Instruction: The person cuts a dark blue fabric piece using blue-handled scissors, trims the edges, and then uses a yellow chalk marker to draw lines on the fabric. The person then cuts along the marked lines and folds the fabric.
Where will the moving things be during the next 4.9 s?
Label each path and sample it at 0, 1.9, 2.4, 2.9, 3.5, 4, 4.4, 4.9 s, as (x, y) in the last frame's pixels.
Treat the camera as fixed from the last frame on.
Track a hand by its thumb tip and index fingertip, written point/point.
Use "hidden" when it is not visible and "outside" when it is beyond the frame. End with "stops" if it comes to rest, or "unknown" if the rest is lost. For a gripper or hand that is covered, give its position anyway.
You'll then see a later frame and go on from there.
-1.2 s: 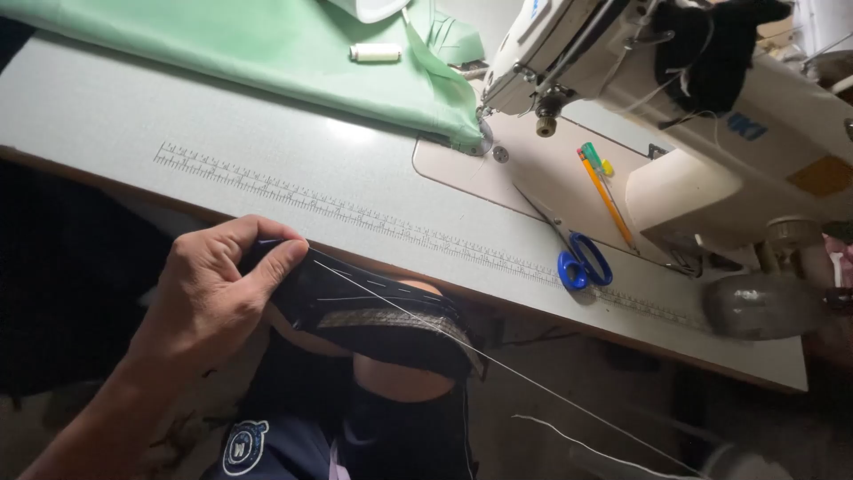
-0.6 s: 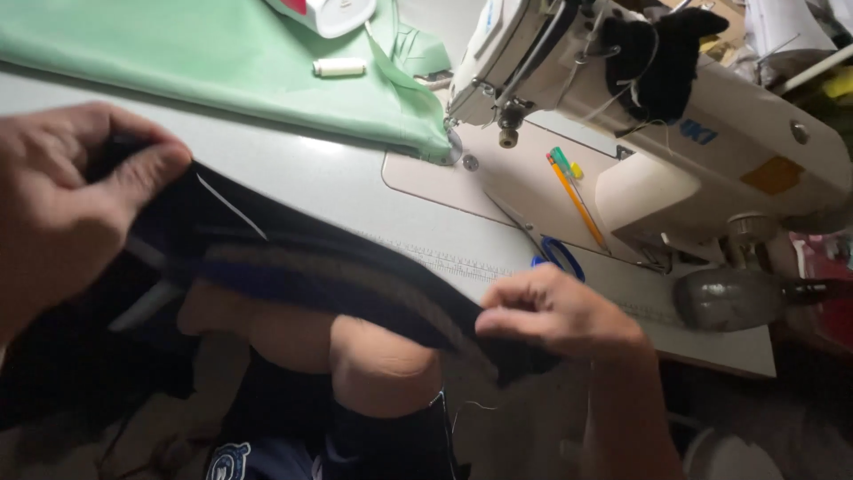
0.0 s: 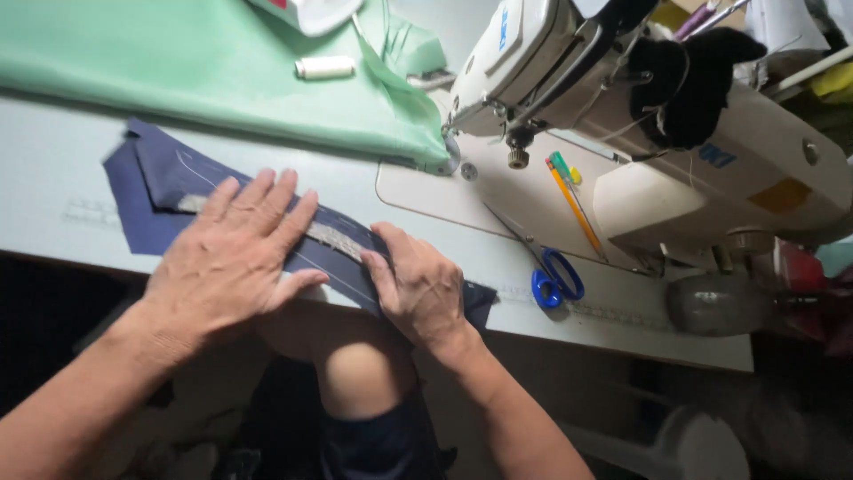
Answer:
dark blue fabric collar piece: (317, 237) (313, 238) (313, 238) (313, 238) (313, 238) (263, 244) (239, 249) (244, 260)
blue-handled scissors: (540, 259) (350, 219) (549, 261) (559, 277) stops
white basting thread: hidden hidden outside (587, 419) hidden hidden hidden hidden
right hand: (368, 252)/(375, 229) (380, 259)/(380, 226) (562, 287)/(565, 261) (696, 472)/(675, 444) outside (732, 325)/(722, 322) (650, 337)/(652, 320) (570, 310)/(576, 291)

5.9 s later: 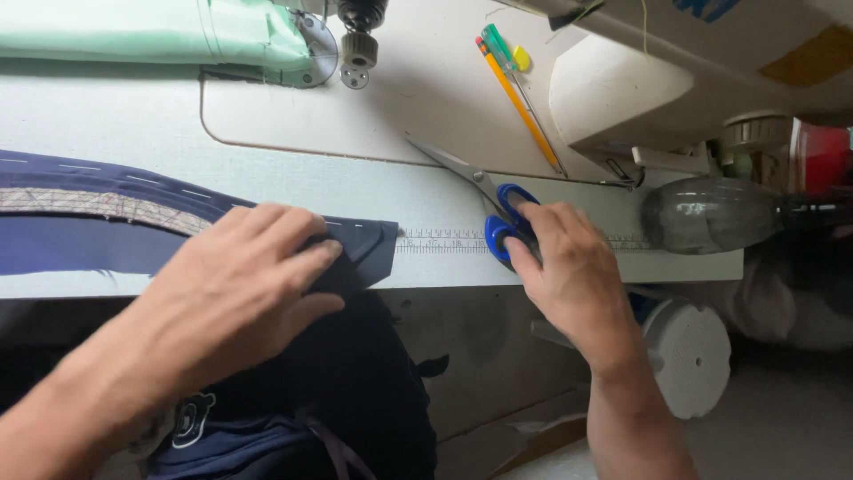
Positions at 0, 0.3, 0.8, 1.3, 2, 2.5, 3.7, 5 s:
dark blue fabric collar piece: (113, 217) (126, 219) (142, 239) (147, 242) (149, 242) (149, 249) (95, 195) (229, 251)
blue-handled scissors: (496, 200) (499, 245) (421, 354) (419, 345) (416, 321) (418, 322) hidden (356, 299)
left hand: (338, 304)/(335, 245) (301, 291)/(349, 232) (319, 302)/(345, 233) (339, 309)/(346, 230) (343, 308)/(350, 229) (344, 307)/(350, 228) (146, 258)/(91, 184) (182, 295)/(227, 249)
right hand: (510, 245)/(522, 205) (500, 288)/(503, 271) (423, 401)/(423, 394) (412, 391)/(422, 380) (412, 367)/(423, 364) (409, 371)/(428, 369) unknown

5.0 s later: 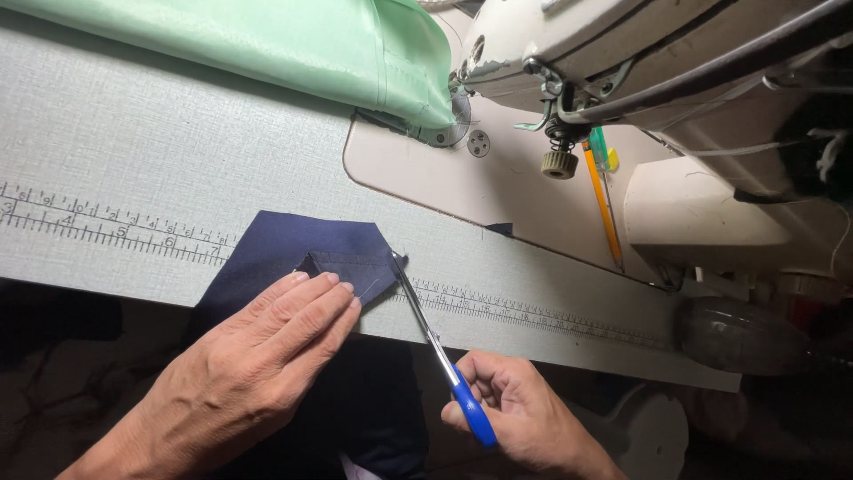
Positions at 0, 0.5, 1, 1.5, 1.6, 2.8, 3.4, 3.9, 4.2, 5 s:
dark blue fabric collar piece: (287, 267) (287, 268) (182, 217) (150, 153) (144, 142) (257, 247) (208, 230) (197, 229) (207, 231) (234, 238)
blue-handled scissors: (448, 367) (444, 354) (536, 324) (603, 270) (618, 277) (624, 290) (603, 271) (600, 274) (596, 273) (465, 417)
small triangular dark blue fabric scrap: (500, 229) (500, 229) (502, 228) (580, 202) stops
left hand: (320, 346)/(362, 303) (320, 350)/(359, 308) (238, 299)/(265, 248) unknown
right hand: (445, 414)/(459, 411) (443, 402)/(460, 396) (521, 367)/(537, 362) (596, 308)/(613, 270) (585, 315)/(604, 273) (330, 380)/(378, 277) (617, 322)/(643, 283) (602, 308)/(616, 274) (588, 312)/(603, 280) (469, 463)/(464, 450)

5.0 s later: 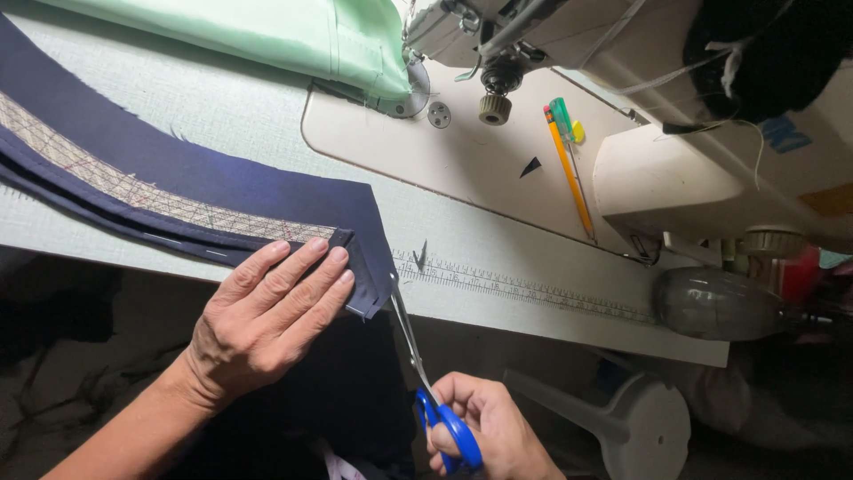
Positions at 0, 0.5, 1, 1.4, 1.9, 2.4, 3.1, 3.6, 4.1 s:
dark blue fabric collar piece: (167, 197) (171, 199) (175, 200) (168, 197) (166, 197) (157, 196) (147, 198) (85, 183) (158, 278)
blue-handled scissors: (425, 387) (425, 376) (428, 381) (423, 359) (422, 356) (417, 339) (403, 318) (428, 332) hidden
left hand: (330, 298)/(354, 277) (330, 302)/(357, 280) (330, 300)/(358, 279) (331, 302)/(356, 279) (326, 304)/(356, 277) (323, 308)/(355, 277) (320, 313)/(351, 279) (291, 306)/(300, 273) (193, 263)/(139, 189)
right hand: (433, 436)/(428, 423) (420, 421)/(426, 410) (423, 427)/(431, 420) (419, 405)/(429, 399) (417, 403)/(429, 395) (414, 386)/(423, 381) (400, 357)/(413, 355) (428, 366)/(436, 365) unknown

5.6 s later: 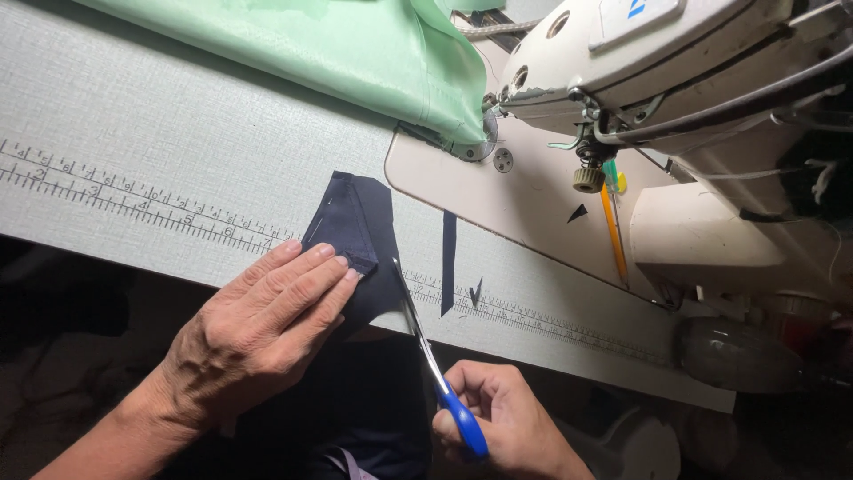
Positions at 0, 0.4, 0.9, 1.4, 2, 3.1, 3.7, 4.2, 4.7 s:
dark blue fabric collar piece: (353, 273) (351, 272) (353, 268) (353, 264) (353, 265) (341, 270) (315, 299) (295, 242) (275, 183)
blue-handled scissors: (441, 384) (433, 367) (427, 350) (427, 342) (419, 323) (506, 322) (576, 280) stops
left hand: (339, 304)/(357, 276) (339, 307)/(353, 276) (340, 308)/(354, 274) (339, 301)/(351, 267) (329, 296)/(351, 271) (329, 281)/(307, 224) (262, 303)/(256, 293) unknown
right hand: (434, 420)/(448, 418) (421, 402)/(433, 398) (416, 385)/(431, 380) (421, 379)/(434, 377) (410, 360)/(424, 359) (492, 360)/(509, 351) (396, 290)/(405, 207) (601, 424)/(587, 427) (632, 223)/(623, 178)

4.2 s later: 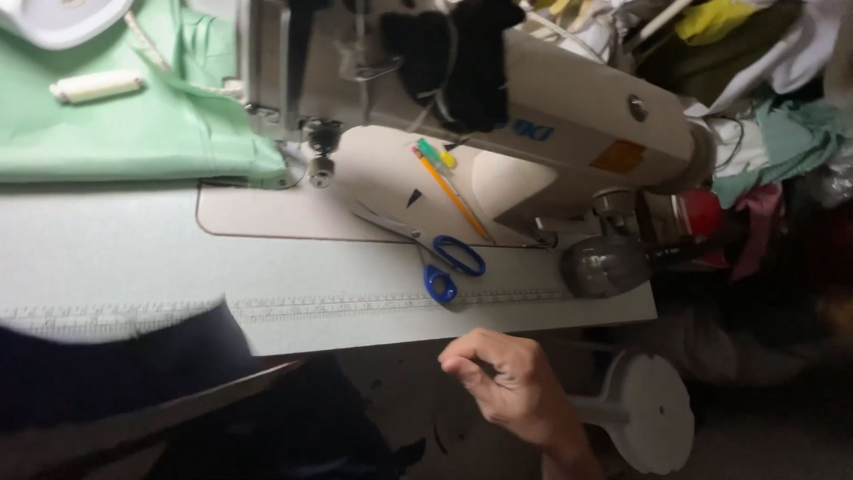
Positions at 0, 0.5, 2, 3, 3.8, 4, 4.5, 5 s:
dark blue fabric collar piece: (157, 309) (122, 265) (75, 285) (123, 300) stops
yellow tailor's chalk: (448, 159) hidden (220, 288) (405, 358) hidden hidden hidden hidden
lilac measuring tape: outside outside outside outside outside (197, 423) (178, 439) (281, 440)
right hand: (448, 359)/(448, 368) (466, 186)/(442, 153) (231, 287)/(224, 279) (403, 365)/(401, 362) outside unknown

